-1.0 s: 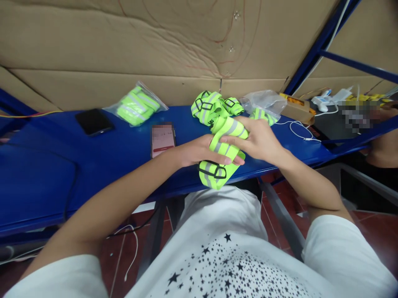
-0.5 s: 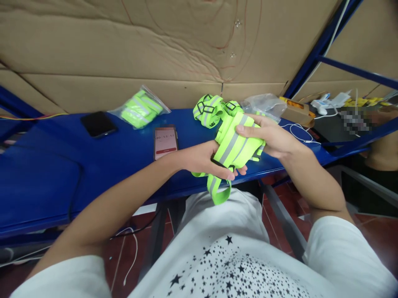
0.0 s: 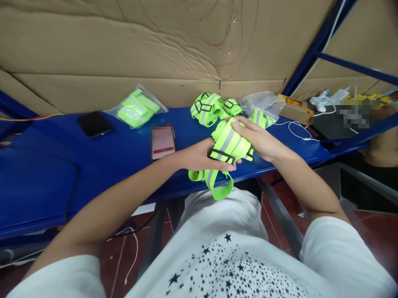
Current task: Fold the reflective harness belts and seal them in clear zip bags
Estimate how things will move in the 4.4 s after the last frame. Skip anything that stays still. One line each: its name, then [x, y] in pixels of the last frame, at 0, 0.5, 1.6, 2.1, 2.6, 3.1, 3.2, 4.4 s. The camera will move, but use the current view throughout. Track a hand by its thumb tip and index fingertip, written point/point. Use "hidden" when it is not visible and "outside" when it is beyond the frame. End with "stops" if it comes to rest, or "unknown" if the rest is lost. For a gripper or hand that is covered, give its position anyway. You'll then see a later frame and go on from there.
neon green reflective harness belt: [229, 147] [225, 156] [230, 142] [230, 145] [231, 152] [227, 149] [224, 144] [218, 135]
left hand: [237, 173]/[241, 163] [228, 184]/[243, 168] [240, 165]/[245, 161] [232, 154]/[227, 127] [227, 162]/[240, 137] [229, 155]/[225, 137] [227, 151]/[221, 137] [220, 147]/[222, 132]
right hand: [229, 123]/[225, 124] [216, 162]/[215, 133] [228, 125]/[229, 121] [229, 125]/[224, 132] unknown

